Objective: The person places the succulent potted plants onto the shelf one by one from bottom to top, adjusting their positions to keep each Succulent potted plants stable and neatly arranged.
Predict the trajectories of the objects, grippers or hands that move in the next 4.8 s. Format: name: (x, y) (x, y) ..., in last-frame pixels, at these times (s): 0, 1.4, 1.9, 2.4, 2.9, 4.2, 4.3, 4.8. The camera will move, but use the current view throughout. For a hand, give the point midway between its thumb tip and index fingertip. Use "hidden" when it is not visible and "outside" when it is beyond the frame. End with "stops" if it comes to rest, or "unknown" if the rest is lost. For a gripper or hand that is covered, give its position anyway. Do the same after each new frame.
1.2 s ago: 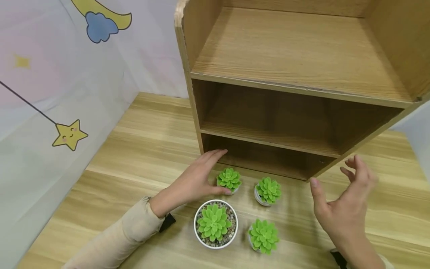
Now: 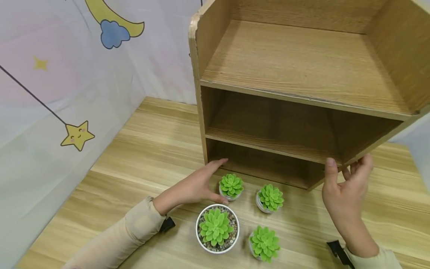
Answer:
left hand: (224, 178) (225, 184) (226, 185) (227, 186) stops

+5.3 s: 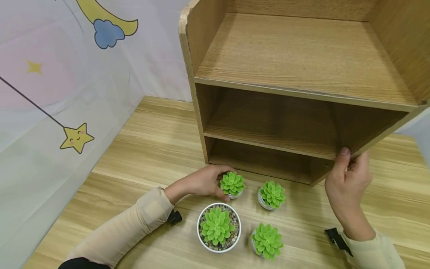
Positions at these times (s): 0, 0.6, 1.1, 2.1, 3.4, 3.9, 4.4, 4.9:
small green succulent in white pot: (232, 185) (232, 183) (232, 183) (233, 180) (235, 173) (234, 170) (234, 167) (235, 163)
left hand: (230, 187) (230, 185) (229, 183) (230, 182) (232, 175) (232, 172) (231, 168) (231, 165)

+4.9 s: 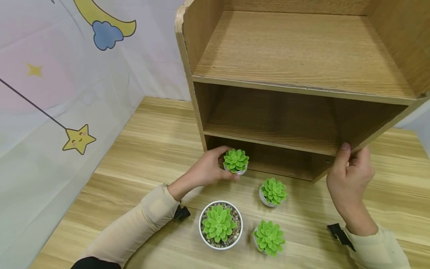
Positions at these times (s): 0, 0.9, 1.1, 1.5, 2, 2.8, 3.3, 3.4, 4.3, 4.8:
small green succulent in white pot: (236, 161) (237, 158) (237, 157) (237, 156) (236, 154) (236, 153) stops
left hand: (232, 163) (233, 158) (233, 158) (233, 156) (233, 155) (233, 153) stops

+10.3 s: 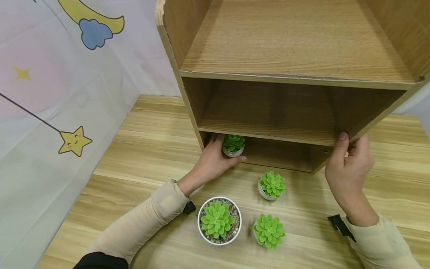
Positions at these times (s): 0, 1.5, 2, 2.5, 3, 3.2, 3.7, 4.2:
left hand: (233, 140) (236, 145) (236, 147) (239, 150) (238, 151) (240, 152) (243, 157) (245, 161)

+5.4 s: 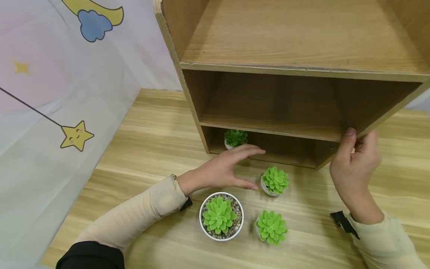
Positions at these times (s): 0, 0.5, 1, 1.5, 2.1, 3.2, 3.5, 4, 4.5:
left hand: (256, 170) (258, 172) (260, 175) (261, 177) (263, 178) (268, 180) stops

